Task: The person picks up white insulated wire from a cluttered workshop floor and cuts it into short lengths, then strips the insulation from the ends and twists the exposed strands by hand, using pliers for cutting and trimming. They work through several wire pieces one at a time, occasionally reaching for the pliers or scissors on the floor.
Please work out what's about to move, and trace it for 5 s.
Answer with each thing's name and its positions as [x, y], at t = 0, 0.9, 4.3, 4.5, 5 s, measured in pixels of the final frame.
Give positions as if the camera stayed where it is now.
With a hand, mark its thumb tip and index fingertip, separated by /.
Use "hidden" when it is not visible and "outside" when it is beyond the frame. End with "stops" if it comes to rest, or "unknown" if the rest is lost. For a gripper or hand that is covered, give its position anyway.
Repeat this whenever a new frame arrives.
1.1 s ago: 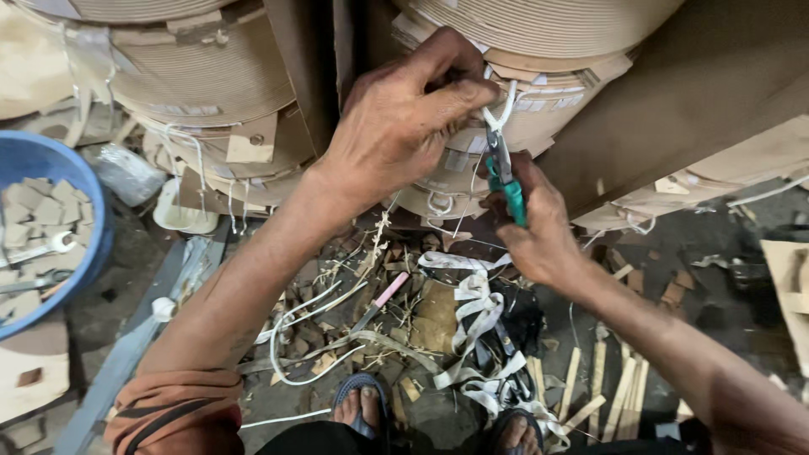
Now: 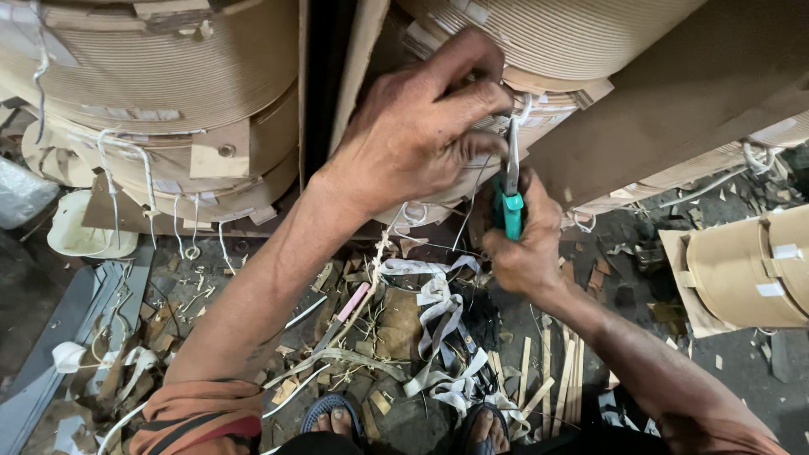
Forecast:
green-handled pliers: [512, 192] [499, 164] [539, 374] [520, 353] [520, 353]
long white insulated wire: [288, 398] [288, 398] [288, 398] [294, 394] [460, 359]
left hand: [492, 146]/[496, 107] [473, 126]/[494, 69] unknown
right hand: [492, 229]/[492, 200] [509, 190]/[523, 153] [521, 401]/[524, 388] [509, 390]/[519, 368] [532, 434]/[530, 426]

